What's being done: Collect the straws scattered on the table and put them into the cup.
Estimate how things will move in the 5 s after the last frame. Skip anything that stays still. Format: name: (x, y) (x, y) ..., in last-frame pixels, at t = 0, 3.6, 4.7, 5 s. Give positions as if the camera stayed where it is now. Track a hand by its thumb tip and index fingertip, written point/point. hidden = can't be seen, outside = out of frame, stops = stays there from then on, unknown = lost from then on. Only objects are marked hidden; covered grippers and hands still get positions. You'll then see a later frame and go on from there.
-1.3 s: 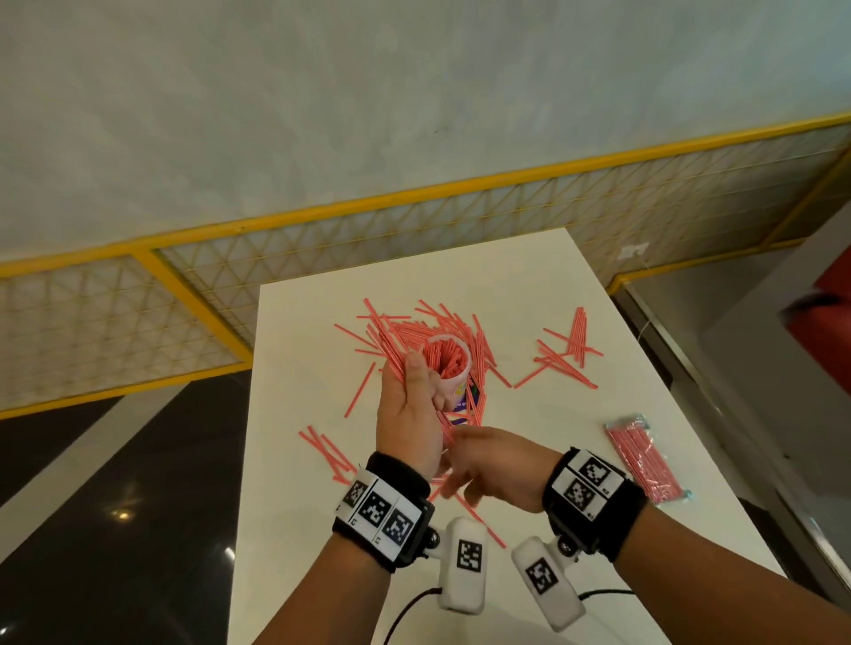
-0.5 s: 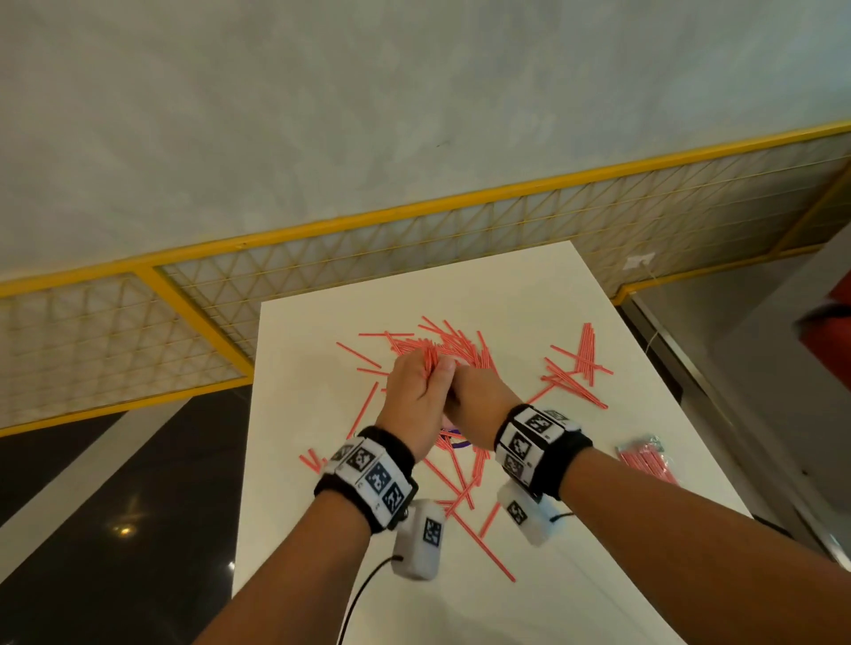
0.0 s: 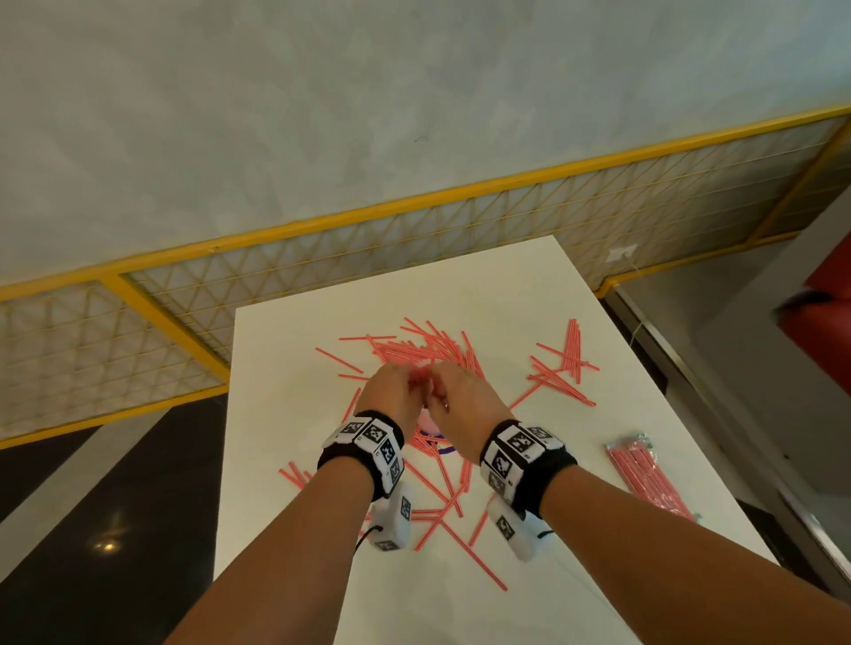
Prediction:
bunch of red straws: (441, 346) (441, 346) (503, 493) (490, 484)
bunch of red straws: (562, 368) hidden (560, 461) (557, 463)

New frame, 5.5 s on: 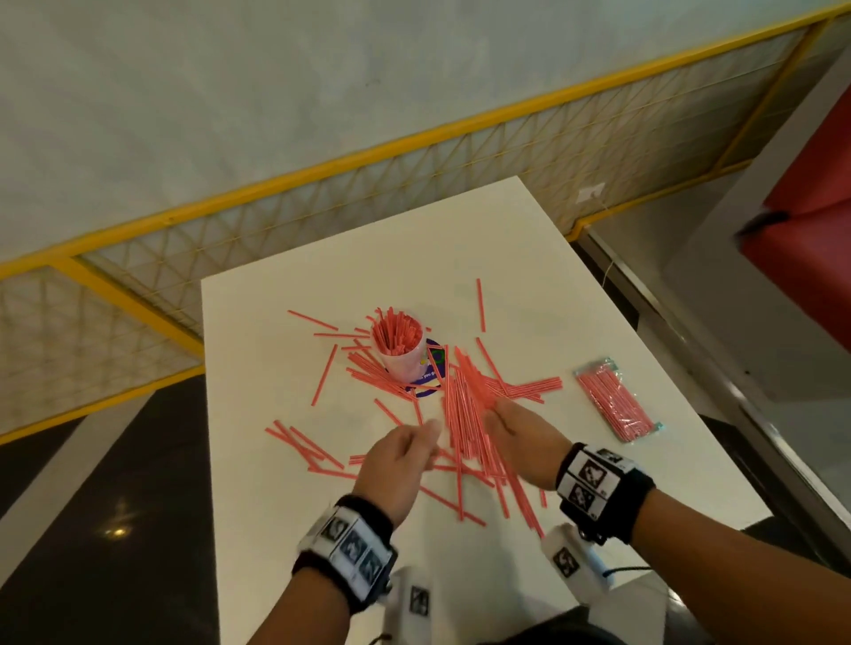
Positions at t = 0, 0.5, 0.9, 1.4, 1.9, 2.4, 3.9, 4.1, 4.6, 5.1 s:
bunch of red straws: (487, 419) (421, 426) (400, 423) (355, 451) (370, 459) (435, 417) (381, 465) (381, 471) (398, 443) (414, 375)
left hand: (437, 419)/(442, 448) (414, 401)/(434, 421) (426, 384)/(420, 430) (376, 428)/(389, 449) (388, 445)/(401, 458) (459, 404)/(462, 438) (403, 435)/(399, 480) (403, 444)/(400, 483) (431, 406)/(432, 432) (429, 362)/(438, 362)
right hand: (481, 409)/(489, 430) (449, 448)/(454, 460) (424, 500)/(425, 488) (468, 423)/(498, 411) (485, 423)/(482, 432) (440, 438)/(433, 447) (465, 418)/(478, 418) (475, 416)/(474, 412) (444, 430)/(452, 445) (435, 428)/(430, 439)

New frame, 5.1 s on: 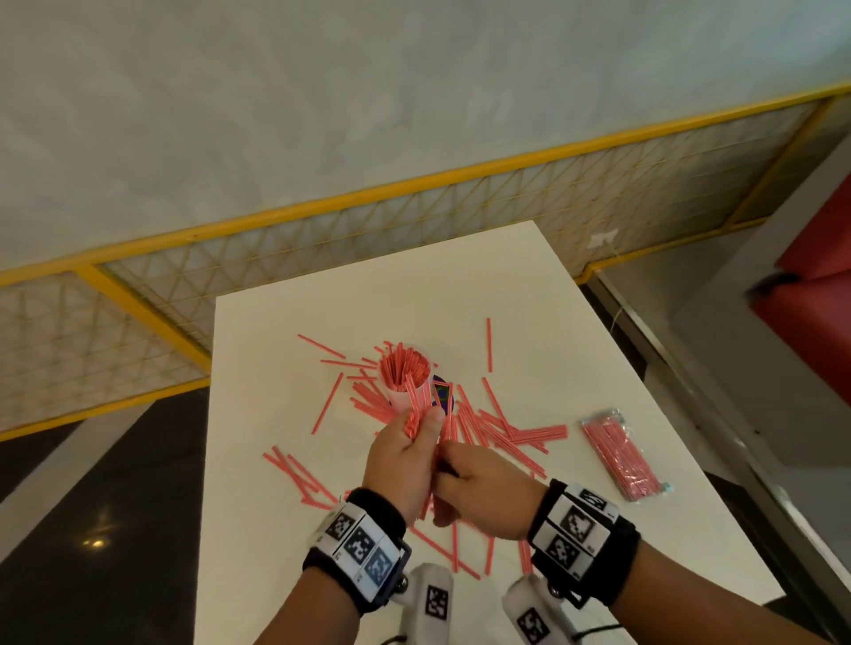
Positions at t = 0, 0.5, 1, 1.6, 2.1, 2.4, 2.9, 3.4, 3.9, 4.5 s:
bunch of red straws: (420, 415) (424, 396) (386, 324) (385, 351) (402, 360) (415, 363) (415, 363) (415, 363) (415, 363) hidden
bunch of red straws: (532, 436) (532, 436) (532, 436) (532, 436) (532, 436) (532, 436) (532, 436) (531, 431) (514, 444) (489, 424)
left hand: (436, 404)/(445, 404) (443, 386)/(453, 400) (415, 311)/(415, 338) (404, 349)/(392, 367) (396, 368)/(372, 343) (420, 371)/(420, 330) (425, 382)/(425, 351) (416, 417)/(426, 405) (405, 517)/(409, 517) (434, 429)/(442, 446)
right hand: (437, 473)/(431, 483) (418, 496)/(407, 492) (392, 353)/(395, 361) (393, 372)/(402, 380) (407, 386)/(407, 368) (439, 391)/(434, 363) (519, 541)/(553, 517) (505, 442)/(520, 432) (477, 436)/(474, 428) (485, 409)/(489, 430)

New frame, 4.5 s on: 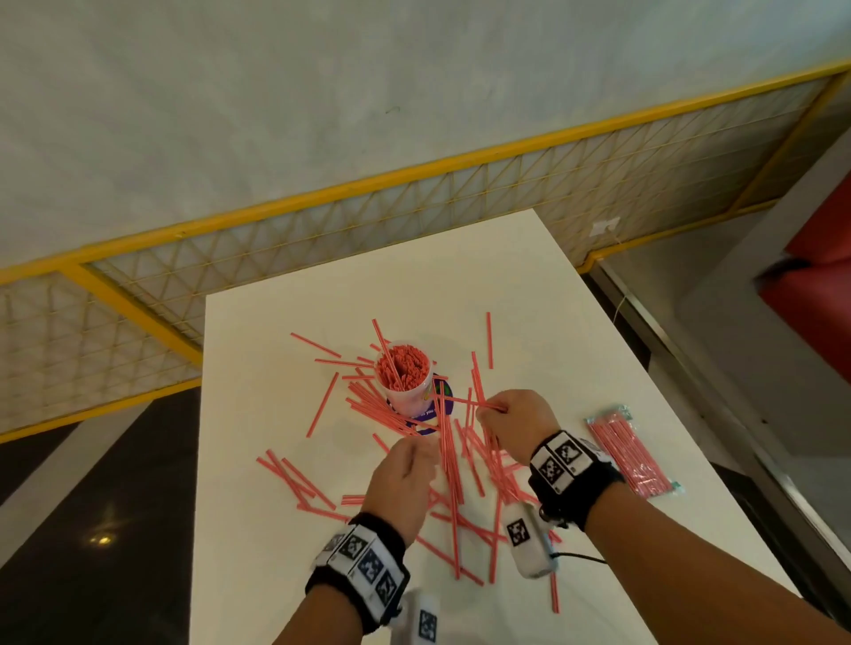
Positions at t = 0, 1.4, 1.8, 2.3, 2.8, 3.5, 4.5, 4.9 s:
bunch of red straws: (489, 428) (519, 463) (509, 446) (487, 467) (452, 437) (423, 453) (468, 476) (401, 508)
left hand: (431, 434)/(441, 451) (397, 460)/(412, 471) (396, 466)/(411, 481) (494, 426)/(491, 454) (429, 393)/(455, 427) (413, 395)/(429, 419) (451, 404)/(453, 428) (399, 437)/(400, 467)
right hand: (486, 410)/(490, 432) (520, 480)/(516, 464) (524, 465)/(522, 448) (465, 456)/(464, 473) (436, 503)/(443, 498) (417, 516)/(452, 461) (432, 505)/(443, 506) (511, 544)/(568, 505)

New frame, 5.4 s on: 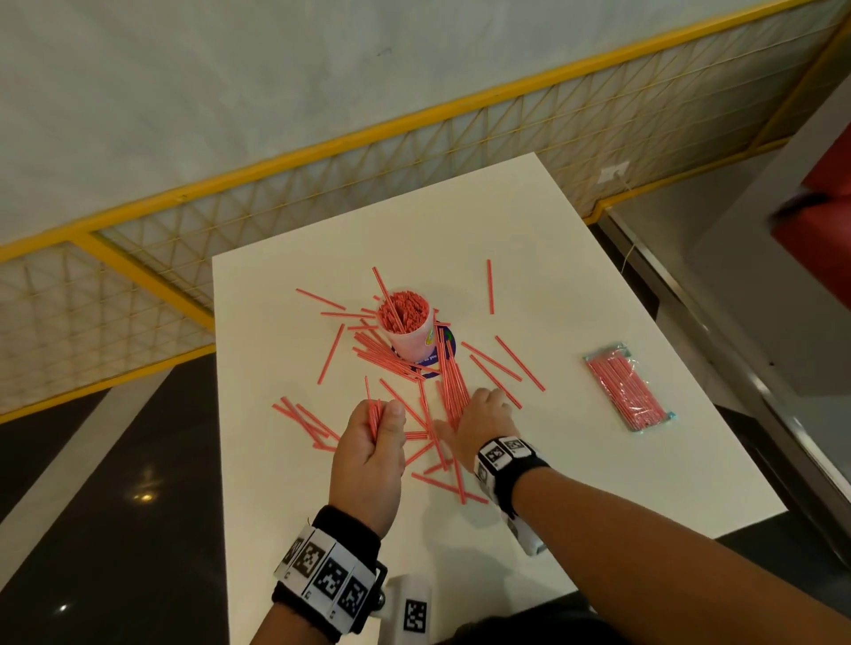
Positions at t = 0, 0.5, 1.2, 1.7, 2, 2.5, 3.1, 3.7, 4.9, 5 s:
bunch of red straws: (375, 418) (371, 417) (445, 360) (440, 323) (429, 325) (386, 335) (434, 269) (406, 296) (406, 310) (406, 310)
left hand: (394, 402)/(397, 434) (390, 406)/(390, 436) (481, 335)/(480, 381) (452, 319)/(469, 337) (444, 328)/(460, 340) (407, 303)/(427, 327) (380, 262)/(349, 267) (378, 260)/(392, 277) (403, 373)/(405, 352) (398, 400)/(401, 381)
right hand: (435, 416)/(486, 390) (479, 396)/(485, 384) (461, 363)/(461, 383) (451, 395)/(440, 371) (438, 436)/(420, 417) (404, 375)/(389, 374) (409, 276)/(408, 286) (396, 307)/(414, 319) (536, 576)/(516, 555) (529, 566)/(513, 552)

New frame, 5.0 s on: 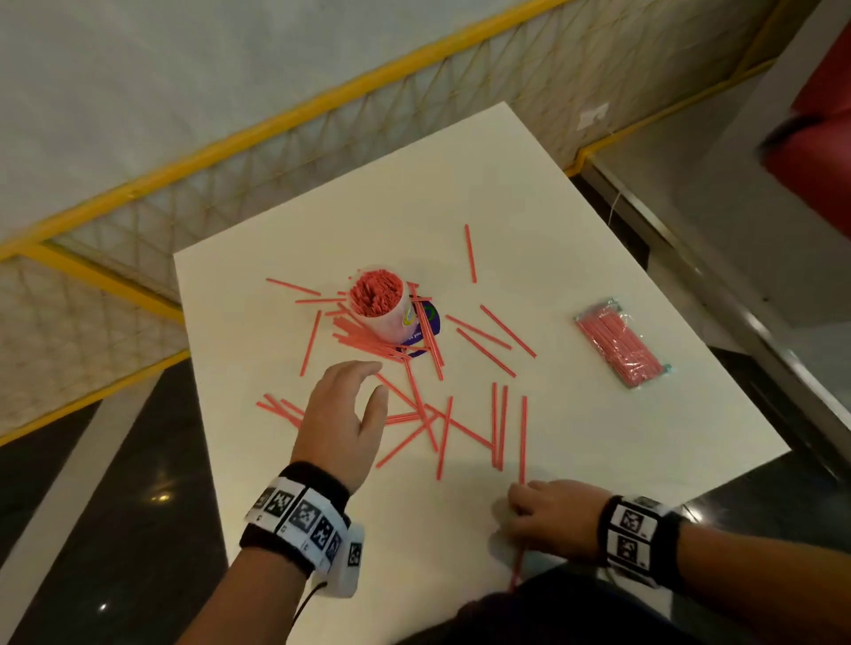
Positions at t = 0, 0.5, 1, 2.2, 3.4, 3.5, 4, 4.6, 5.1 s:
bunch of red straws: (500, 426) (499, 413) (498, 392) (425, 354) (446, 351) (447, 349) (452, 341) (367, 349) (390, 370)
left hand: (378, 388)/(381, 367) (384, 428)/(395, 424) (421, 403)/(443, 417) (378, 450)/(395, 458) (448, 391)/(441, 434) (444, 390)/(438, 434) (400, 395)/(422, 405) (373, 331)/(393, 331) (396, 342)/(414, 350)
right hand: (534, 537)/(516, 524) (502, 449)/(497, 439) (464, 421)/(497, 422) (437, 386)/(443, 375) (448, 350)/(447, 355) (450, 346)/(449, 353) (453, 321)/(450, 329) (390, 382)/(382, 362) (414, 378)/(395, 323)

